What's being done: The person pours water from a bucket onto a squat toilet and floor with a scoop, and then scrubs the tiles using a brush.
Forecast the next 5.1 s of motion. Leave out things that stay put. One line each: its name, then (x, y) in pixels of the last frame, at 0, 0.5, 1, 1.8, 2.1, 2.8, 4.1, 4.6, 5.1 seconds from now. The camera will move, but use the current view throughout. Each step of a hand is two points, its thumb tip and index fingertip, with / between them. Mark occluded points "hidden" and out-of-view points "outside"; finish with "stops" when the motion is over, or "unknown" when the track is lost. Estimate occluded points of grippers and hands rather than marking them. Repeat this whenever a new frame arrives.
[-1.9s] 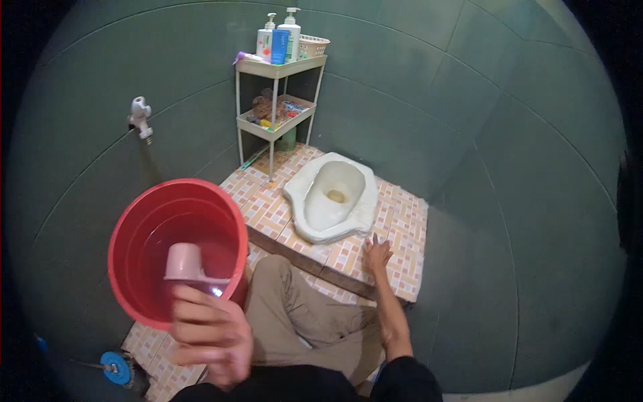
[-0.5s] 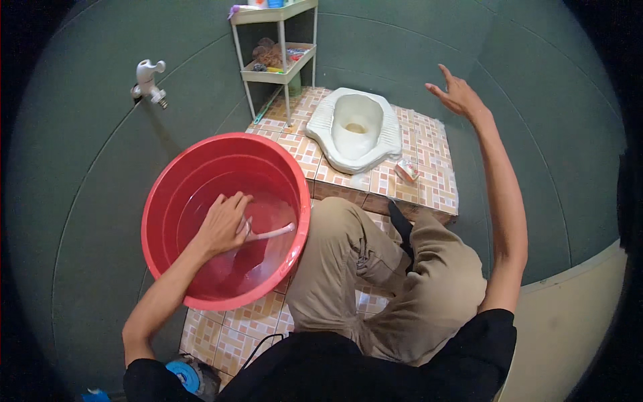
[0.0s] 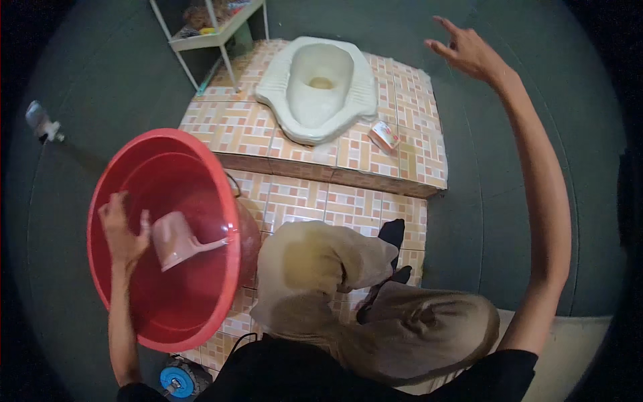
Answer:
pink plastic water scoop: (175, 240) (175, 240) (175, 240) (160, 250) (160, 234) (166, 270) (281, 84) (288, 85) (300, 75)
orange and white scrub brush: (384, 137) (384, 137) (384, 137) (384, 137) (377, 137) (390, 147) (330, 94) (325, 104) (338, 106)
left hand: (141, 213)/(128, 193) (95, 218)/(83, 207) (169, 276)/(171, 234) (189, 274)/(186, 263) (166, 247)/(159, 253) (176, 288)/(179, 297) (280, 88)/(281, 100) (274, 92)/(269, 95) (285, 81)/(278, 84)
right hand: (430, 45)/(441, 21) (418, 74)/(421, 65) (412, 67)/(412, 59) (403, 135)/(408, 129) (373, 154)/(386, 132) (388, 154)/(398, 145) (337, 86)/(323, 91) (328, 94)/(318, 100) (343, 97)/(326, 104)

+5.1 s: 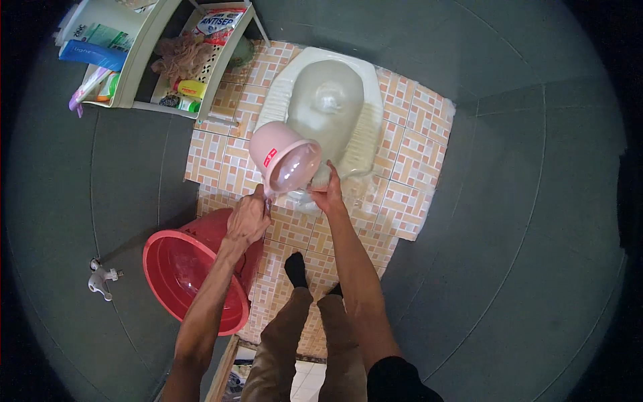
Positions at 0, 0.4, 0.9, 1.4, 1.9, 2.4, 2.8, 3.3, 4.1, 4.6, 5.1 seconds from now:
pink plastic water scoop: (284, 158) (287, 156) (292, 147) (214, 158) (191, 285) (210, 267) (159, 307) (258, 284) (379, 168) (385, 77) (321, 27)
orange and white scrub brush: (321, 178) (319, 182) (313, 179) (317, 173) (336, 180) (356, 262) (329, 262) (336, 257) (375, 234) (370, 235) (361, 254)
left hand: (264, 203)/(260, 196) (263, 207)/(259, 195) (270, 195)/(266, 188) (225, 231)/(217, 211) (208, 313)/(200, 306) (210, 288)/(219, 295) (164, 335)/(182, 338) (252, 323)/(260, 331) (397, 169)/(397, 187) (399, 123)/(398, 123) (333, 82)/(329, 63)
right hand: (330, 162)/(315, 162) (331, 168)/(314, 167) (327, 167)/(311, 167) (329, 162)/(312, 162) (332, 181)/(346, 166) (353, 255)/(356, 249) (342, 250)/(334, 247) (347, 245)/(332, 244) (394, 227)/(384, 223) (388, 229)/(380, 223) (379, 244)/(370, 240)

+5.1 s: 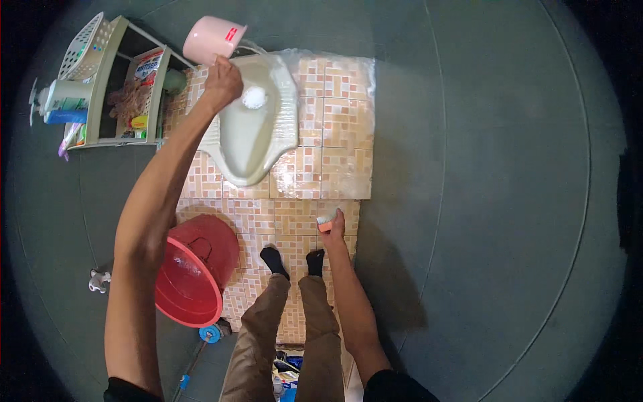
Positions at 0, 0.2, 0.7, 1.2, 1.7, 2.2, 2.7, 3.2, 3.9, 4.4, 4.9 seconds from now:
pink plastic water scoop: (214, 41) (185, 103) (178, 279) (218, 269) (157, 285) (189, 211) (202, 141) (201, 100) (149, 251) (197, 288) (208, 273)
orange and white scrub brush: (325, 222) (324, 237) (307, 250) (297, 250) (307, 256) (265, 198) (256, 153) (249, 130) (291, 115) (330, 231) (319, 229)
left hand: (236, 77)/(230, 64) (193, 171)/(187, 148) (194, 311)/(183, 299) (213, 288)/(214, 287) (166, 313)/(174, 314) (189, 254)/(192, 254) (197, 183)/(192, 178) (193, 145)/(191, 133) (171, 293)/(161, 284) (214, 316)/(199, 307) (205, 292)/(212, 294)
right hand: (341, 209)/(333, 208) (335, 225)/(328, 224) (311, 235)/(306, 237) (298, 236)/(294, 238) (310, 244)/(304, 245) (272, 186)/(263, 189) (263, 142)/(254, 142) (258, 121)/(249, 120) (275, 117)/(302, 106) (320, 224)/(339, 219) (319, 222)/(334, 219)

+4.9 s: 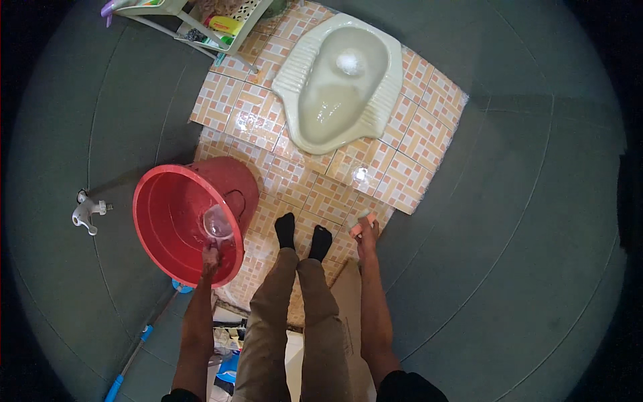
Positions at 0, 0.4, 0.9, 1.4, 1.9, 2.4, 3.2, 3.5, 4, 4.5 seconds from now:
pink plastic water scoop: (217, 222) (179, 219) (207, 163) (271, 93) (286, 53) (323, 23) (165, 230) (198, 223) (227, 200) (170, 219)
orange and white scrub brush: (362, 224) (361, 212) (352, 170) (361, 181) (365, 193) (371, 202) (364, 214) (349, 225) (350, 237) (343, 229)
left hand: (207, 242)/(214, 247) (185, 250)/(195, 257) (198, 230)/(202, 230) (267, 119)/(266, 123) (302, 78)/(291, 74) (330, 65)/(321, 52) (190, 274)/(181, 262) (212, 266)/(196, 248) (227, 225)/(229, 231) (175, 251)/(192, 265)
right hand: (368, 219)/(377, 220) (369, 208)/(364, 196) (359, 172)/(352, 154) (368, 181)/(364, 168) (373, 194)/(371, 187) (379, 202)/(374, 191) (370, 213)/(366, 205) (358, 223)/(352, 214) (354, 231)/(351, 235) (349, 221)/(341, 218)

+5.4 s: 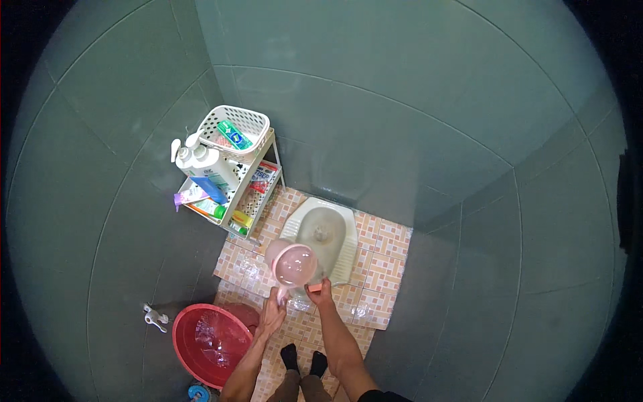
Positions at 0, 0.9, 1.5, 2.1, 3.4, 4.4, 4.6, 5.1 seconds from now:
pink plastic water scoop: (292, 263) (326, 231) (237, 287) (202, 348) (251, 330) (370, 346) (371, 343) (387, 307)
orange and white scrub brush: (315, 282) (332, 264) (320, 296) (227, 271) stops
left hand: (284, 298)/(280, 292) (300, 267)/(302, 260) (257, 322)/(254, 318) (222, 375)/(212, 369) (260, 355)/(259, 357) (286, 320)/(291, 322) (275, 348)/(279, 350) (271, 360)/(273, 361)
right hand: (323, 273)/(315, 271) (339, 258)/(330, 254) (316, 291)/(333, 292) (274, 310)/(281, 307) (268, 364)/(266, 350) (357, 349)/(357, 346) (383, 338)/(382, 338) (381, 314)/(380, 317)

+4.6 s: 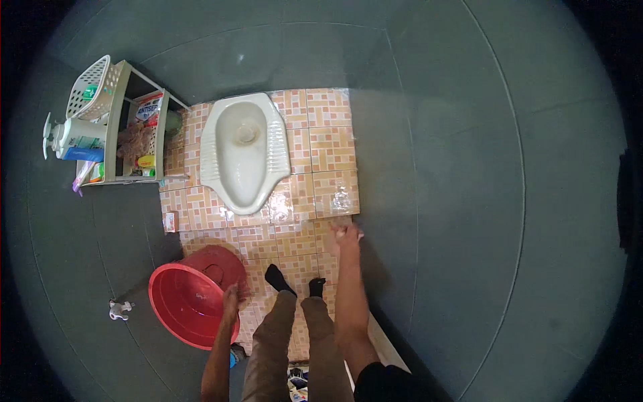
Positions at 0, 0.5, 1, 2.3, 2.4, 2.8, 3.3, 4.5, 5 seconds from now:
pink plastic water scoop: (342, 233) (335, 184) (353, 252) (206, 283) (212, 285) (174, 315) (197, 270) (281, 203) (206, 254)
left hand: (237, 283)/(245, 283) (241, 298)/(245, 298) (235, 311)/(239, 311) (250, 342)/(249, 339) (246, 343)/(246, 340) (228, 340)/(231, 336) (227, 270)/(238, 261) (203, 341)/(212, 342) (237, 344)/(244, 344)
right hand: (352, 223)/(351, 222) (333, 195)/(333, 199) (342, 223)/(336, 222) (222, 300)/(220, 293) (222, 303)/(221, 297) (201, 323)/(200, 318) (229, 294)/(229, 284) (257, 228)/(272, 214) (231, 294)/(218, 278)

